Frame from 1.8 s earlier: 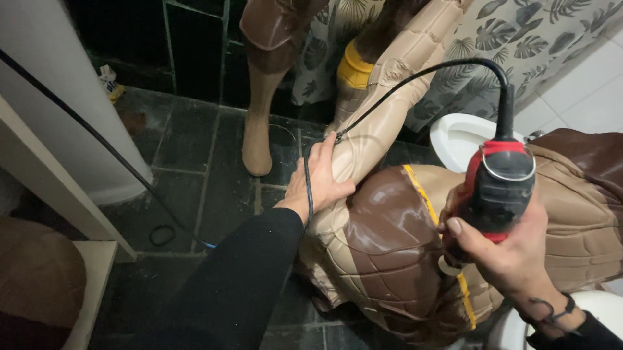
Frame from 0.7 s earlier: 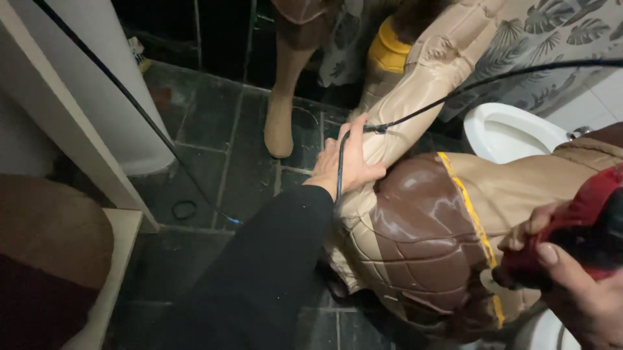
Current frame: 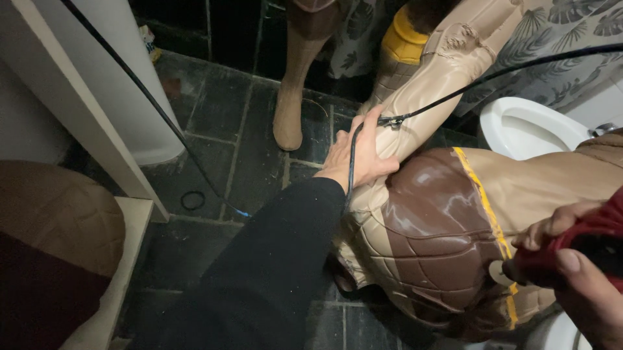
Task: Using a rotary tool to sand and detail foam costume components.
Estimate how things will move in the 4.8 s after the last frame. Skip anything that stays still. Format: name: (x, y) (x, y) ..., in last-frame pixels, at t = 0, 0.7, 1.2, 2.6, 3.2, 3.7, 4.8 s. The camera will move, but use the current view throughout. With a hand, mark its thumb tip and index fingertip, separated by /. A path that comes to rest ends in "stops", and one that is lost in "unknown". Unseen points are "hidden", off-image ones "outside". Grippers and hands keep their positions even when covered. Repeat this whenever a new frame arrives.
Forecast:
red and black corded rotary tool: (579, 248) (579, 251) (582, 246) (582, 268) (582, 276) (582, 286) (592, 306)
left hand: (394, 165)/(376, 103) (392, 164)/(381, 103) (391, 163)/(381, 101) (391, 161)/(382, 102) (390, 161)/(383, 104) (388, 160)/(384, 105) (392, 159)/(397, 109)
right hand: (558, 255)/(562, 235) (596, 242)/(587, 229) (592, 235)/(579, 217) (566, 282)/(559, 260) (596, 275)/(585, 264) (579, 285)/(592, 258) (604, 308)/(604, 295)

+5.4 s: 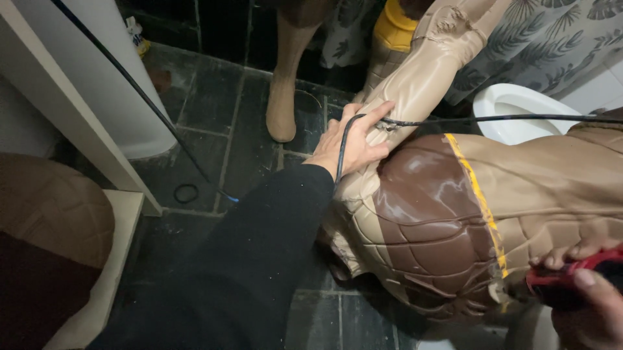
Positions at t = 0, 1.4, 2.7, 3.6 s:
red and black corded rotary tool: (579, 280) (572, 177) (428, 122) (425, 132)
left hand: (386, 150)/(392, 99) (386, 152)/(386, 131) (386, 161)/(391, 135) (387, 157)/(392, 135)
right hand: (585, 282)/(583, 272) (576, 164)/(557, 166) (397, 120)/(434, 93) (389, 130)/(425, 107)

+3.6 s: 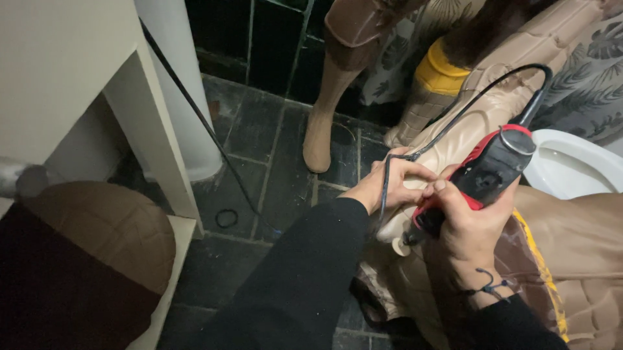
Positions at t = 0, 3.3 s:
left hand: (428, 198)/(433, 176) (372, 204)/(363, 155)
right hand: (440, 179)/(476, 158) outside

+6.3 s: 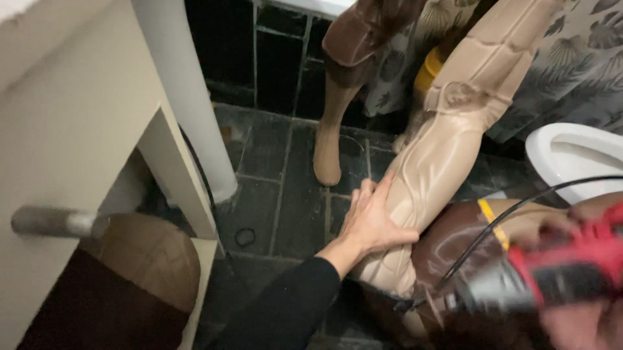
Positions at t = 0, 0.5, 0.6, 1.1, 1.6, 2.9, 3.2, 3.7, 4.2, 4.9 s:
red and black corded rotary tool: hidden hidden hidden (533, 190) (445, 187) (457, 206) (459, 192) (457, 197) (460, 204) (462, 208)
tan and brown foam torso with arms: (492, 243) (511, 270) (510, 276) (501, 284) (523, 248) (530, 262) (531, 261) (530, 260) (530, 259) (531, 266)
left hand: (411, 238)/(388, 168) (420, 233)/(393, 166) stops

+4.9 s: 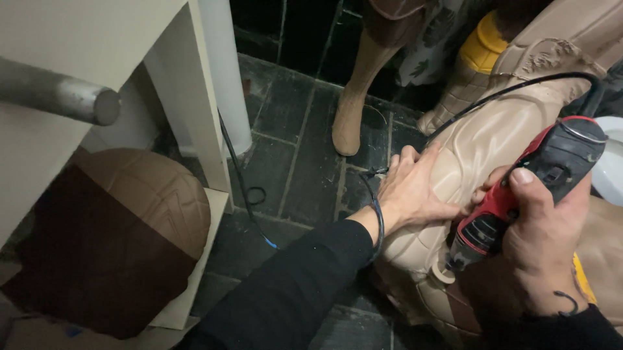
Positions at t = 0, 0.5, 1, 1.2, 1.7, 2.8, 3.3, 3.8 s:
red and black corded rotary tool: (524, 192) (527, 196) (522, 201) (513, 207) (526, 211) (518, 223) (515, 227) (506, 224)
tan and brown foam torso with arms: (586, 267) (586, 273) (585, 273) (580, 273) (589, 281) (580, 292) (579, 291) (574, 294)
right hand: (519, 176)/(542, 156) (518, 182)/(538, 163) (509, 187)/(532, 169) (501, 193)/(522, 175) (506, 201)/(528, 174) (507, 221)/(501, 212) (499, 230)/(489, 223) (495, 228)/(489, 220)

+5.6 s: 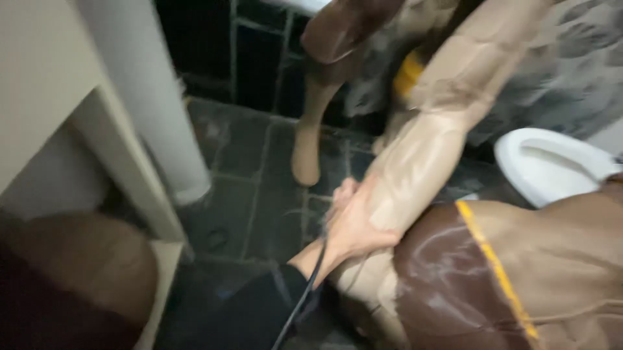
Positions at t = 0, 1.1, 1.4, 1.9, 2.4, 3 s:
tan and brown foam torso with arms: (496, 272) (556, 264) (576, 254) outside outside outside
left hand: (396, 238)/(377, 172) (379, 231)/(366, 164) (369, 228)/(357, 163) (359, 218)/(345, 174) unknown

